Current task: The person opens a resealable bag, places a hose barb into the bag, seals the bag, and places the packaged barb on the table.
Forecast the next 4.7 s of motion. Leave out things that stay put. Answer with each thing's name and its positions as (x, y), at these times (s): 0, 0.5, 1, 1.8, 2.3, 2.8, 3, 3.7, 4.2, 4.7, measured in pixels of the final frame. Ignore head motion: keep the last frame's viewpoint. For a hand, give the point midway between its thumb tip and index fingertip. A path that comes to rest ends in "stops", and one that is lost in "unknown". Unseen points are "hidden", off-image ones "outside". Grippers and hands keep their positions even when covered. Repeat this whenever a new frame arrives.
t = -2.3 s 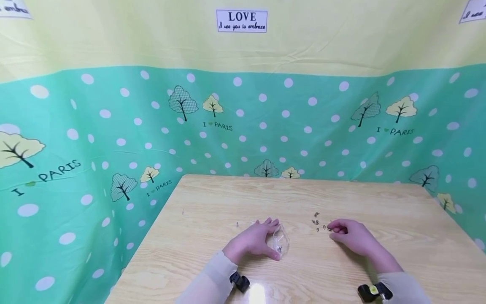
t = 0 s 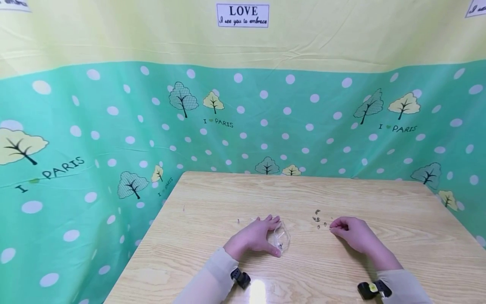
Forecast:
small metal hose barb: (330, 227) (331, 228) (330, 228) (304, 233) (292, 233) (290, 233) (289, 233) (286, 234) (285, 234) hidden
right hand: (331, 231) (331, 231) (330, 231) (304, 238) (292, 237) (290, 237) (289, 237) stops

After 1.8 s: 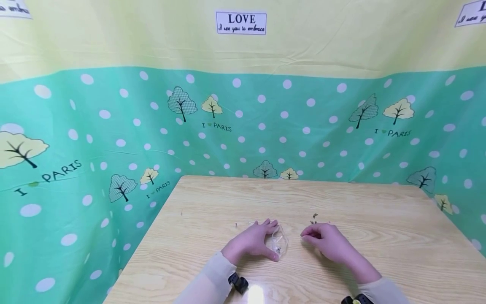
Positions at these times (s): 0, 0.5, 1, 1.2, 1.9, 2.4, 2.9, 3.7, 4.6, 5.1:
small metal hose barb: (301, 236) (289, 236) (288, 235) (287, 236) (283, 237) (283, 236) hidden hidden hidden hidden
right hand: (301, 240) (290, 240) (288, 239) (287, 240) (284, 241) (283, 241) (284, 238) (289, 235) (326, 230) (321, 231)

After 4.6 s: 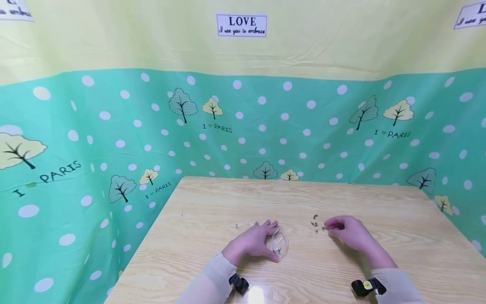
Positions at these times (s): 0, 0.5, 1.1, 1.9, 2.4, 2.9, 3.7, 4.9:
small metal hose barb: (323, 229) (323, 229) (322, 231) (323, 231) (321, 231) (311, 230) (305, 232) (296, 235)
right hand: (326, 231) (322, 232) (322, 234) (323, 233) (321, 233) (310, 234) (304, 236) (295, 240)

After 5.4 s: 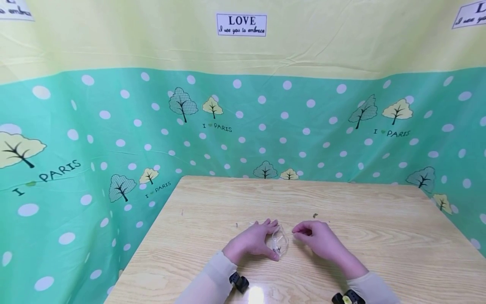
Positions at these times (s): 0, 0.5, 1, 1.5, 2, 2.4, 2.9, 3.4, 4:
right hand: (292, 236) (287, 236) (286, 234) (289, 232) (298, 226) (317, 222) (315, 234) stops

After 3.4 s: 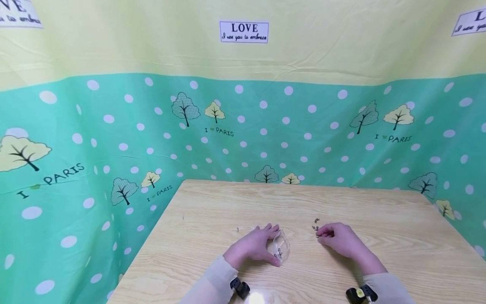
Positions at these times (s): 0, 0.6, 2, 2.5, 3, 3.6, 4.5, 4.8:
small metal hose barb: (317, 236) (317, 237) (314, 237) (306, 237) (293, 237) (286, 239) hidden hidden
right hand: (316, 240) (317, 240) (313, 240) (304, 241) (293, 240) (286, 242) (287, 238) (302, 234)

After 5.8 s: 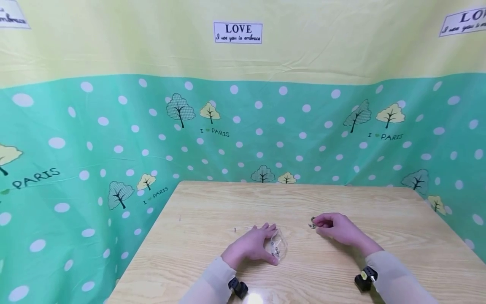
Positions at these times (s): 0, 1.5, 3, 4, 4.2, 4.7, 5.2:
small metal hose barb: (314, 226) (322, 235) (291, 237) (283, 241) (282, 242) (278, 247) (278, 247)
right hand: (313, 230) (322, 239) (291, 241) (282, 244) (281, 245) (282, 243) (283, 242)

